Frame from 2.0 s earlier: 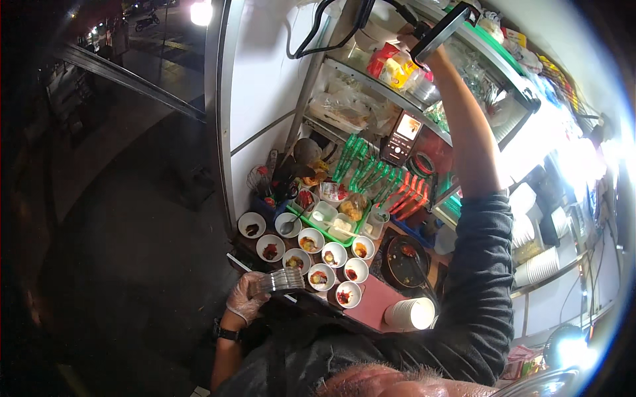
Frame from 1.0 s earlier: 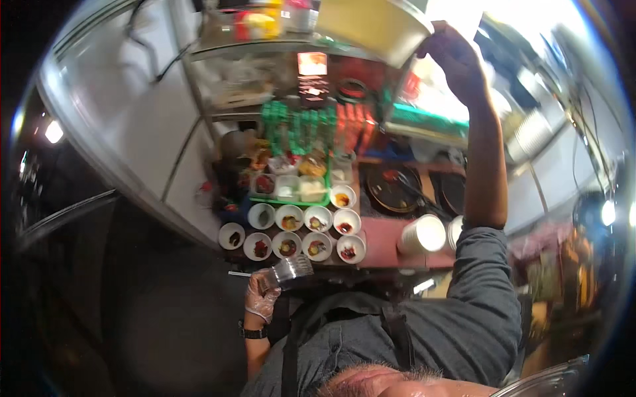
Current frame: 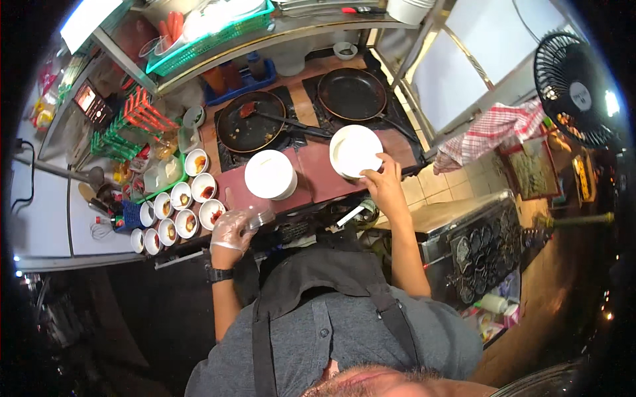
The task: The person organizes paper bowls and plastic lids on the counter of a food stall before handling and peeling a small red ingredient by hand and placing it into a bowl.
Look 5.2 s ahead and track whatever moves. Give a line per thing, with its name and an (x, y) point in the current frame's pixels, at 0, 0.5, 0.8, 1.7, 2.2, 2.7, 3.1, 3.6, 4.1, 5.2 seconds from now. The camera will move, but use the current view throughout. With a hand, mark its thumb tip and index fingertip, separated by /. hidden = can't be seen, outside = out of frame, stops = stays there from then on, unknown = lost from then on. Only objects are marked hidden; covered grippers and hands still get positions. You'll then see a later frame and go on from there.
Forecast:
stack of clear plastic lids: (252, 217) (248, 203) (246, 193) (244, 198) stops
stack of wide white paper bowls: (356, 152) (335, 164) stops
bunch of red stickers: hidden hidden hidden hidden hidden hidden hidden hidden outside (291, 198)
left hand: (251, 229)/(253, 214) (251, 218)/(256, 203) (263, 211)/(258, 191) (251, 233)/(236, 221) (253, 235)/(241, 224) (254, 244)/(245, 233) (252, 248)/(243, 238) (251, 248)/(243, 238) (253, 255)/(246, 245) (289, 191)/(288, 182)
right hand: (366, 181)/(364, 170) (354, 190)/(349, 177) (346, 157)/(346, 124) outside (255, 8)/(250, 11) (269, 4)/(271, 10) outside (263, 2)/(260, 8) outside/(268, 2) (326, 170)/(295, 144)

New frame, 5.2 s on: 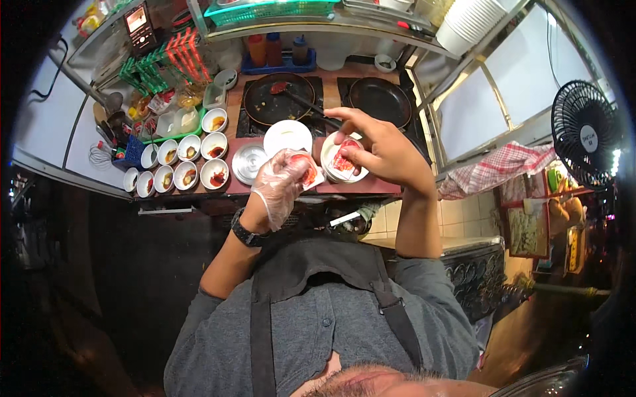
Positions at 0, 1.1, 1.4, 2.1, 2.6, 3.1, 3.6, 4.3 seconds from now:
bunch of red stickers: (304, 171) (314, 188) (290, 189) (255, 214) (255, 220) (262, 214) (287, 204) (345, 178)
strip of red stickers: hidden hidden hidden hidden hidden outside (341, 70) (346, 178)
left hand: (304, 163)/(306, 156) (328, 188)/(332, 183) (304, 188)/(305, 184) (263, 206)/(264, 206) (261, 215)/(262, 212) (267, 207)/(269, 207) (295, 197)/(297, 186) (342, 164)/(350, 160)
right hand: (348, 151)/(328, 118) (328, 182)/(322, 170) (347, 39)/(345, 24) outside outside outside (342, 58)/(339, 42) (356, 167)/(360, 155)

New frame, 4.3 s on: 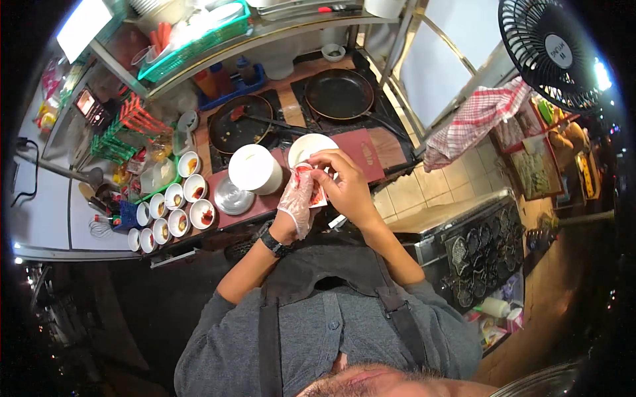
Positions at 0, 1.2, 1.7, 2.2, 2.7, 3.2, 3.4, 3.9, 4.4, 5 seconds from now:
bunch of red stickers: (311, 186) (296, 188) (295, 188) (300, 195) (301, 199) (299, 200) (303, 202) (306, 204) (303, 200) (301, 201)
left hand: (305, 173)/(315, 165) (277, 164)/(289, 166) (310, 183)/(306, 180) (318, 196)/(312, 191) (320, 200)/(314, 195) (316, 197)/(312, 193) (319, 200)/(314, 195) stops
right hand: (316, 172)/(316, 159) (322, 190)/(319, 182) (323, 182)/(322, 177) (327, 195)/(320, 190) (327, 201)/(323, 192) (322, 195)/(321, 187) (324, 195)/(324, 187) (329, 200)/(343, 193) (328, 195)/(342, 190) (324, 196)/(338, 191)

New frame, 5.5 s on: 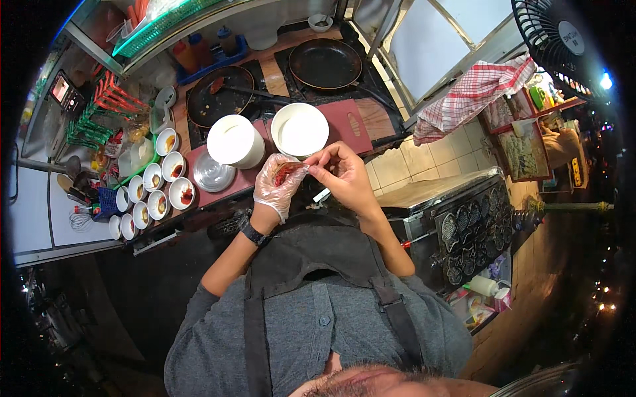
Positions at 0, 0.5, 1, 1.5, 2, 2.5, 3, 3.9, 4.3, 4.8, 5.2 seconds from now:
bunch of red stickers: (283, 174) (282, 174) (282, 173) (282, 175) (287, 182) (282, 177) (282, 178) hidden hidden hidden (261, 171)
red logo sticker: (293, 170) (292, 170) (293, 169) (292, 171) (298, 178) (293, 171) (299, 164) (309, 162) (296, 166) (306, 170) (310, 164)
yellow sticker backing paper: hidden hidden hidden hidden hidden hidden hidden (342, 137) (355, 125) stops
left hand: (304, 171)/(297, 166) (302, 172)/(295, 167) (302, 170)/(294, 166) (301, 172)/(293, 169) (308, 181)/(300, 174) (301, 173)/(293, 168) (302, 171)/(298, 166) (297, 166)/(298, 172) (293, 166)/(295, 170) (283, 161)/(278, 168) (275, 160)/(273, 158)
right hand: (313, 168)/(324, 163) (308, 170)/(319, 164) (310, 169)/(320, 165) (313, 171)/(321, 165) (314, 175)/(324, 170) (312, 168)/(321, 161) (317, 167)/(319, 162) (358, 135)/(357, 129) (309, 178)/(315, 160) (318, 167)/(321, 161) (327, 162)/(330, 156)

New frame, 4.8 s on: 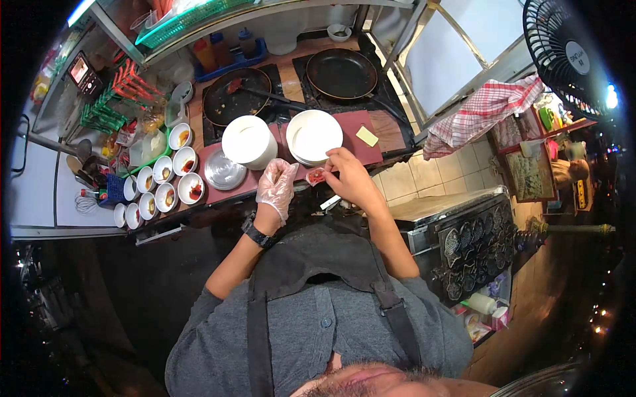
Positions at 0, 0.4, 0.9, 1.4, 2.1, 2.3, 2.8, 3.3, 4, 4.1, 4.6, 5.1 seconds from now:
white paper bowl: (314, 135) (318, 127) (324, 165) (326, 173) (369, 123) stops
bunch of red stickers: hidden (272, 173) hidden hidden (285, 189) (284, 184) (286, 183) (289, 176) (287, 178) stops
red logo sticker: (316, 177) (321, 170) (348, 194) (331, 181) hidden hidden hidden hidden hidden hidden hidden hidden
red logo sticker: hidden hidden hidden hidden hidden hidden (300, 188) (300, 175) stops
left hand: (294, 165)/(290, 172) (287, 164)/(285, 162) (303, 176)/(285, 131) (313, 185)/(295, 145) (271, 162)/(287, 160) (260, 160)/(280, 158) (265, 164)/(283, 160) (306, 174)/(299, 169) (304, 175)/(299, 171) stops
right hand: (328, 174)/(331, 169) (337, 170)/(341, 164) (361, 183)/(367, 178) (342, 176)/(353, 177) (372, 149)/(375, 142) (345, 160)/(350, 152) (307, 183)/(310, 173) (318, 174)/(310, 169) (314, 178)/(309, 172) (314, 179)/(310, 173) (314, 176)/(317, 169) (312, 174)/(309, 167)

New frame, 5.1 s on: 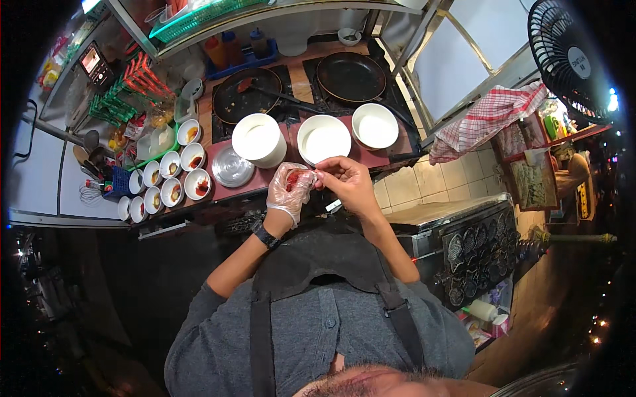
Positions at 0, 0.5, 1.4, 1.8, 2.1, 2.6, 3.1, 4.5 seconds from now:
white paper bowl: hidden hidden hidden (323, 140) (330, 137) (330, 158) (327, 175) (376, 125)
red logo sticker: (307, 177) (309, 168) (316, 176) (318, 191) (326, 178) (345, 193) (333, 182) hidden
left hand: (311, 174)/(305, 173) (313, 175)/(310, 171) (310, 172)/(312, 177) (302, 171)/(303, 175) (295, 168)/(294, 172) (305, 171)/(289, 142) (311, 191)/(296, 148) (289, 166)/(301, 159)
right hand: (320, 173)/(318, 166) (322, 175)/(321, 169) (361, 164)/(367, 157) (329, 185)/(332, 181) (338, 177)/(340, 173) (361, 191)/(366, 185) (344, 179)/(353, 178) (311, 185)/(317, 181)

